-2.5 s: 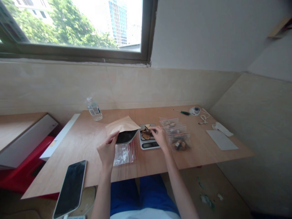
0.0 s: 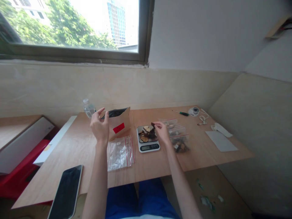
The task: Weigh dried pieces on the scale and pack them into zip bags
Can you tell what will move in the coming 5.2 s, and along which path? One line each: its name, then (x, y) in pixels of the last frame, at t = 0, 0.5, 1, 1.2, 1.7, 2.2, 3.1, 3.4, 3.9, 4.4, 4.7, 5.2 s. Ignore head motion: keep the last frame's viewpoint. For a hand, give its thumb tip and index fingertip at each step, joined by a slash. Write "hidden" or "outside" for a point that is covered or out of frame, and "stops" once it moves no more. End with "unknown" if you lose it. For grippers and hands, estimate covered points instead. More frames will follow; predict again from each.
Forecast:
clear zip bag with red seal: (120, 153) (120, 153) (120, 152) (121, 151) (123, 145) (123, 146) (122, 144) (124, 142) (126, 142) (125, 144) (126, 140) (129, 139)
dark brown dried piece: hidden hidden hidden hidden hidden hidden (153, 137) (162, 146) (161, 153) stops
left hand: (107, 113)/(105, 109) (115, 144)/(117, 141) (127, 151)/(126, 151) (125, 153)/(125, 154) (130, 155)/(131, 150) (128, 156)/(128, 152) (113, 152)/(111, 153) (115, 152)/(112, 153) (116, 150)/(115, 150) (115, 149)/(115, 149) (118, 144)/(118, 145) (123, 139)/(123, 141)
right hand: (155, 125)/(153, 123) (154, 126)/(151, 125) (137, 157)/(131, 159) (131, 156)/(130, 152) (132, 149)/(129, 150) (131, 151)/(125, 155) (157, 138)/(157, 138) (165, 147)/(165, 149) (163, 157)/(160, 156) (156, 141)/(153, 139) (150, 133)/(151, 125) (154, 134)/(154, 132)

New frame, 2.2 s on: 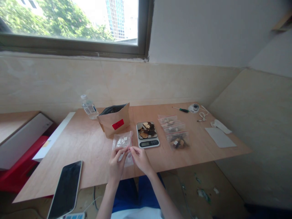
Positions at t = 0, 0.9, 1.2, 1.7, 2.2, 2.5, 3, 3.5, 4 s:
clear zip bag with red seal: (122, 143) (121, 141) (123, 139) (125, 139) (124, 141) (125, 137) (129, 135) (133, 137) (129, 136)
dark brown dried piece: hidden (153, 134) (161, 142) (161, 149) stops
left hand: (127, 153)/(128, 148) (113, 148)/(111, 150) (114, 148)/(112, 149) (115, 146)/(114, 146) (115, 145)/(115, 146) (117, 141)/(117, 142) (123, 135)/(123, 137) (129, 134)/(130, 136) (121, 136)/(122, 139)
right hand: (130, 148)/(125, 152) (157, 134)/(157, 135) (165, 144)/(165, 145) (163, 153)/(160, 152) (155, 138)/(152, 135) (150, 130)/(151, 122) (154, 131)/(153, 129) (145, 127)/(140, 125) (145, 127)/(140, 125)

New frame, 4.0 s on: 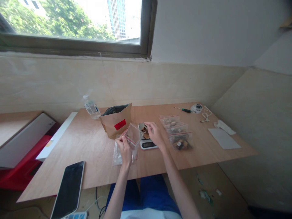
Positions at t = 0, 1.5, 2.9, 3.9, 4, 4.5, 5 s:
bunch of mixed dried slices: (145, 132) (136, 143) (135, 142) (132, 143) (132, 143) (134, 143) (136, 143)
right hand: (147, 128)/(142, 125) (138, 126)/(135, 124) (139, 123)/(139, 125) (146, 132)/(144, 131) (146, 131)/(145, 131) (141, 128)/(138, 127) (141, 136)/(141, 126)

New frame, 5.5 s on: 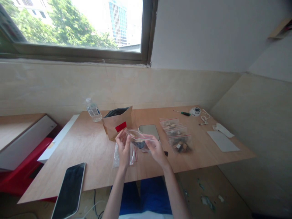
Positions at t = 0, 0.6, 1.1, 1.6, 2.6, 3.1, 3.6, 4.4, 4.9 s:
clear zip bag with red seal: (139, 141) (146, 146) (149, 146) (148, 146) (143, 144) (139, 148) (138, 146) (139, 145) (182, 147)
bunch of mixed dried slices: (140, 144) (146, 149) (148, 149) (148, 150) (143, 146) (141, 151) (139, 147) (139, 148) (184, 150)
left hand: (129, 137)/(126, 132) (132, 138)/(134, 138) (134, 138)/(136, 138) (137, 140)/(138, 139) (136, 141)/(137, 140) (131, 141)/(132, 140) (131, 141)/(132, 141) (122, 139)/(127, 142) (139, 142)/(145, 143)
right hand: (147, 140)/(143, 135) (162, 136)/(152, 134) (164, 137)/(159, 138) (162, 138)/(156, 138) (142, 140)/(141, 135) (136, 139)/(135, 142) (137, 140)/(137, 142) (150, 137)/(147, 140) (192, 134)/(189, 136)

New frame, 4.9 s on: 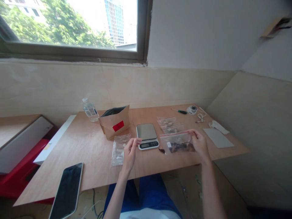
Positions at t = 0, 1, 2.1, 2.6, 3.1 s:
kraft paper pouch with red label: (115, 122) (117, 123) (122, 128) (121, 131) (121, 131)
dark brown dried piece: (162, 151) (162, 150) hidden (141, 133) (141, 133)
left hand: (137, 140)/(142, 141) (110, 115)/(109, 113) (120, 134)/(121, 131) (123, 139)/(124, 135) (116, 137)/(116, 133)
right hand: (188, 131)/(186, 133) (162, 153)/(160, 147) (129, 138)/(121, 140) unknown

